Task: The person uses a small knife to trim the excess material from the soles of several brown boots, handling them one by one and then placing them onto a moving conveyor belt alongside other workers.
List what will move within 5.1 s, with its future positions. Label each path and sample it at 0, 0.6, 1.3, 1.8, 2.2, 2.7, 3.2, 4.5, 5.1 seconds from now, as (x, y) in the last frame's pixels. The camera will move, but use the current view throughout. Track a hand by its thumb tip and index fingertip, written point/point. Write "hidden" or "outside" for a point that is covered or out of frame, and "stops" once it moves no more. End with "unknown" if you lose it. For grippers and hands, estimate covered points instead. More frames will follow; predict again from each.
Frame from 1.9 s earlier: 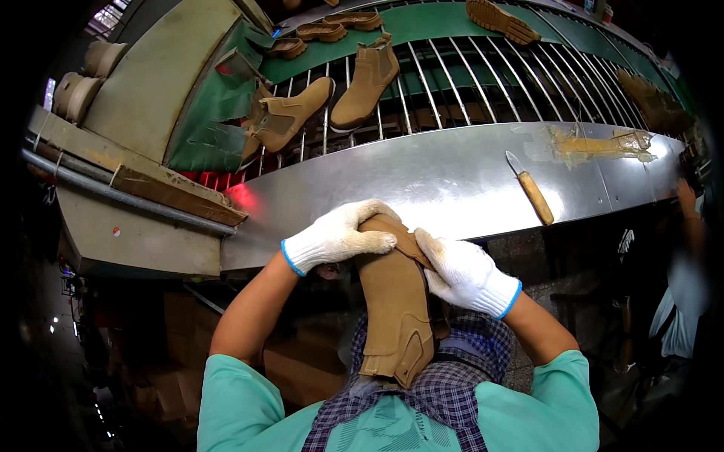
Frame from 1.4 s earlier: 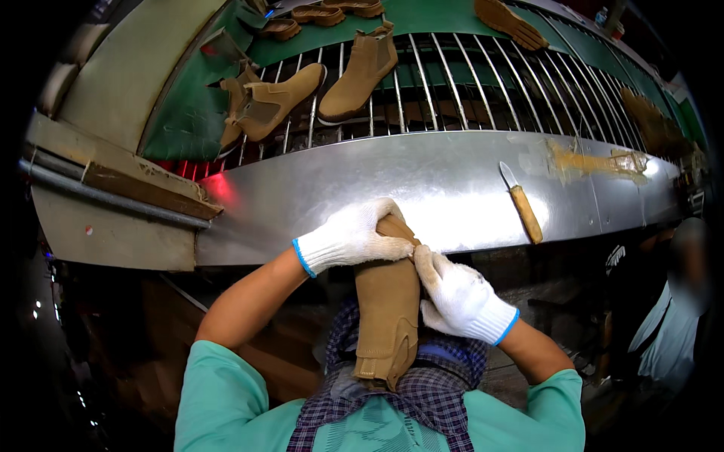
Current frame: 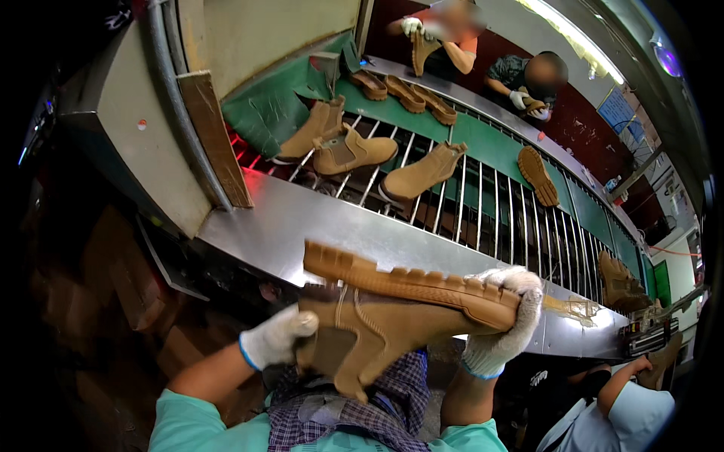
brown boot with lugged sole: (396, 316) (424, 245) (459, 272) (463, 288) (488, 277) (498, 272) (501, 290) (423, 363) (390, 357)
left hand: (314, 315)/(340, 310) (428, 257)/(401, 199) (426, 312)/(424, 233) (430, 326)/(430, 258) (455, 309)/(434, 261) (469, 306)/(452, 263) (477, 317)/(494, 260) (402, 418)/(421, 411) (354, 407)/(373, 404)
right hand: (530, 292)/(503, 285) (472, 240)/(454, 217) (491, 357)/(505, 230) (540, 294)/(524, 244) (522, 309)/(517, 241) (519, 300)/(527, 248) (520, 331)/(535, 282) (439, 410)/(457, 384) (393, 407)/(407, 383)

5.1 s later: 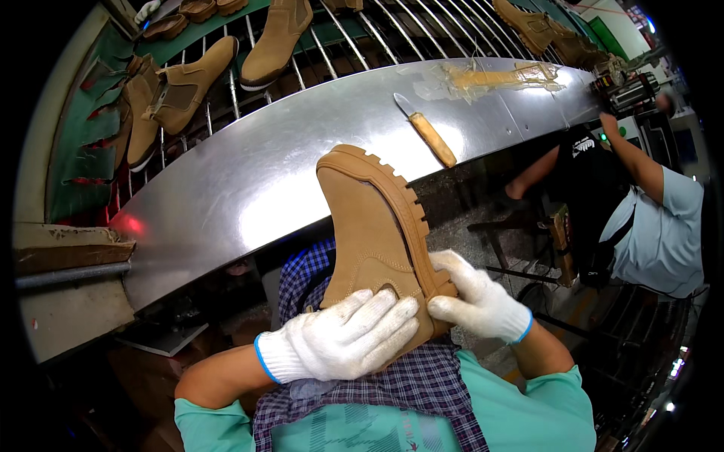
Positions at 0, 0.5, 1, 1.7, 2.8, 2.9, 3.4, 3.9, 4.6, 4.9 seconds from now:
brown boot with lugged sole: (379, 251) (375, 260) (375, 260) (366, 262) (360, 272) (360, 271) (355, 274) (311, 261) (273, 164) (283, 179)
small wooden-handled knife: (427, 132) (427, 132) (427, 132) (427, 132) (427, 132) (427, 132) (427, 132) (427, 132) (410, 97) (310, 200)
left hand: (390, 338)/(404, 320) (352, 332)/(343, 279) (385, 231)/(344, 231) (374, 233)/(330, 228) (357, 244)/(337, 153) (359, 244)/(327, 158) (367, 307)/(331, 234) (316, 294)/(279, 229) (217, 182)/(186, 132) (244, 221)/(211, 175)
right hand: (428, 304)/(422, 260) (417, 256)/(418, 243) (378, 189)/(410, 206) (366, 204)/(425, 205) (390, 225)/(398, 223) (398, 246)/(405, 240) (381, 297)/(393, 287) (357, 262)/(368, 259) (384, 128)/(376, 110) (296, 234)/(295, 200)

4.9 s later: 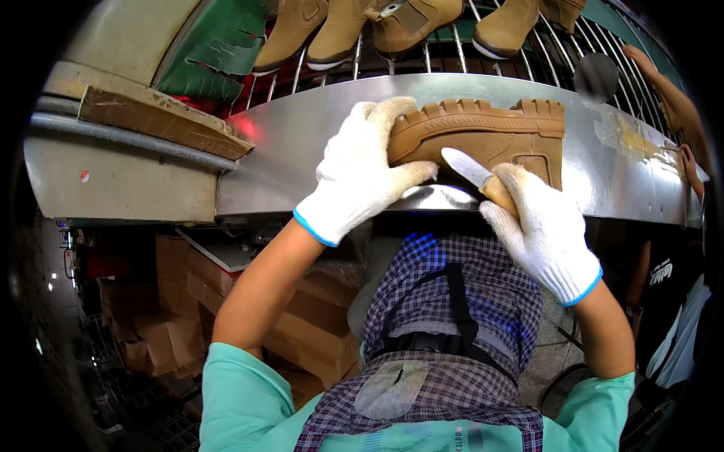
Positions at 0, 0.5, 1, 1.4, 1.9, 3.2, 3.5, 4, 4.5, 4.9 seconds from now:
brown boot with lugged sole: (486, 147) (482, 125) (463, 121) (446, 103) (452, 111) (465, 128) (471, 127) (465, 137) (454, 135) (427, 118)
small wooden-handled knife: (486, 183) (456, 135) (453, 106) (443, 74) (425, 72) (472, 168) (468, 150) (459, 129) (569, 136) (603, 143)
left hand: (426, 170)/(407, 107) (399, 109)/(410, 93) (407, 154)/(384, 88) (400, 113)/(384, 68) (401, 122)/(386, 74) (406, 154)/(389, 78) (422, 147)/(421, 77) (419, 148)/(416, 84) (387, 158)/(366, 82) (356, 135)/(337, 103)
right hand: (486, 206)/(498, 171) (459, 149)/(469, 152) (453, 114)/(468, 118) (450, 83)/(475, 78) (424, 73)/(455, 105) (475, 191)/(493, 171) (472, 174)/(491, 158) (466, 142)/(488, 127) (567, 149)/(579, 142) (525, 97)/(517, 98)

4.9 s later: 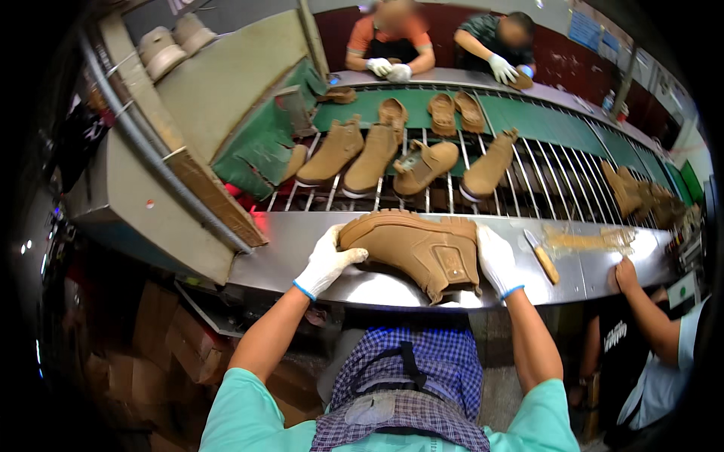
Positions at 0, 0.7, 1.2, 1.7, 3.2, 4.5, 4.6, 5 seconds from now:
brown boot with lugged sole: (413, 249) (405, 341) (398, 336) (400, 336) (395, 342) (385, 345) (385, 347) (395, 333)
left hand: (364, 255)/(353, 228) (425, 311)/(409, 278) (420, 326)/(382, 318) (422, 317)/(385, 318) (413, 320)/(391, 315) (402, 314)/(388, 314) (400, 316)/(385, 319) (360, 341)/(381, 345)
right hand: (482, 234)/(478, 233) (442, 297)/(442, 308) (427, 306)/(461, 318) (431, 293)/(455, 311) (407, 355)/(437, 357) (394, 384)/(396, 378) (400, 382)/(402, 375) (406, 322)/(421, 291)

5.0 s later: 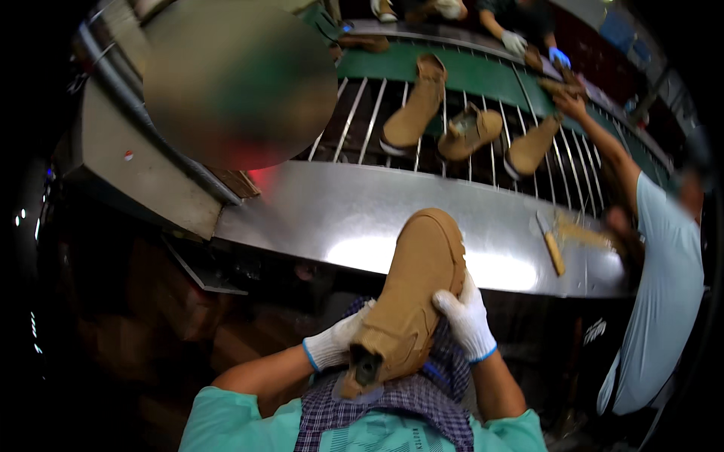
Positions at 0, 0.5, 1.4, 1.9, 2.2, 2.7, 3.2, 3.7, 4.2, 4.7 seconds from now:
brown boot with lugged sole: (413, 299) (454, 244) (449, 250) (451, 250) (444, 250) (436, 242) (434, 238) (417, 241) (413, 226) (407, 229)
small wooden-handled knife: (550, 244) (550, 244) (563, 248) (464, 237) (445, 243) (475, 241) (476, 246) (471, 243) (471, 234) (531, 236)
left hand: (375, 304)/(394, 308) (419, 249)/(411, 204) (409, 267)/(399, 199) (412, 265)/(405, 210) (410, 258)/(408, 203) (414, 250)/(410, 206) (438, 249)/(450, 189) (451, 244)/(450, 190) (437, 238)/(442, 185) (471, 236)/(466, 187)
right hand: (431, 291)/(443, 258) (488, 242)/(520, 203) (566, 262)/(573, 248) (464, 252)/(478, 245) (442, 254)/(459, 263) (471, 256)/(486, 255) (478, 269)/(493, 258) (468, 256)/(478, 254) (471, 250)/(484, 246) (520, 241)/(540, 229)

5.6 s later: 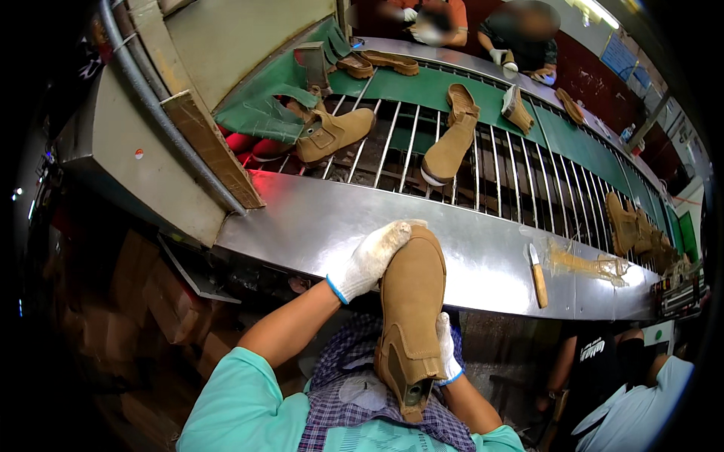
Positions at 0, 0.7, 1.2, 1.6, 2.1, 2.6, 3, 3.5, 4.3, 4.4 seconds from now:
brown boot with lugged sole: (412, 311) (388, 315) (478, 275) (547, 154) stops
brown rubber sole: (462, 102) (462, 102) (462, 102) (462, 102) (453, 98) (458, 95) (432, 46) (429, 66) (400, 222) (405, 227)
brown rubber sole: (390, 62) (390, 62) (390, 62) (390, 62) (390, 62) (390, 62) (390, 62) (391, 68) (365, 224) (337, 225)
left hand: (406, 225)/(424, 228) (405, 246)/(417, 234) (415, 221)/(412, 205) (365, 196)/(364, 187) (412, 173)/(408, 168) (412, 176)/(409, 172) (413, 189)/(411, 181) (413, 186)/(411, 175) (363, 234)/(370, 217) (324, 226)/(336, 213)
right hand: (440, 313)/(410, 307) (426, 279)/(426, 259) (506, 268)/(488, 261) (536, 195)/(520, 194) (449, 110)/(455, 92) (445, 80)/(447, 74) (422, 56)/(419, 49) (414, 83)/(417, 80) (364, 279)/(365, 268) (376, 278)/(375, 267)

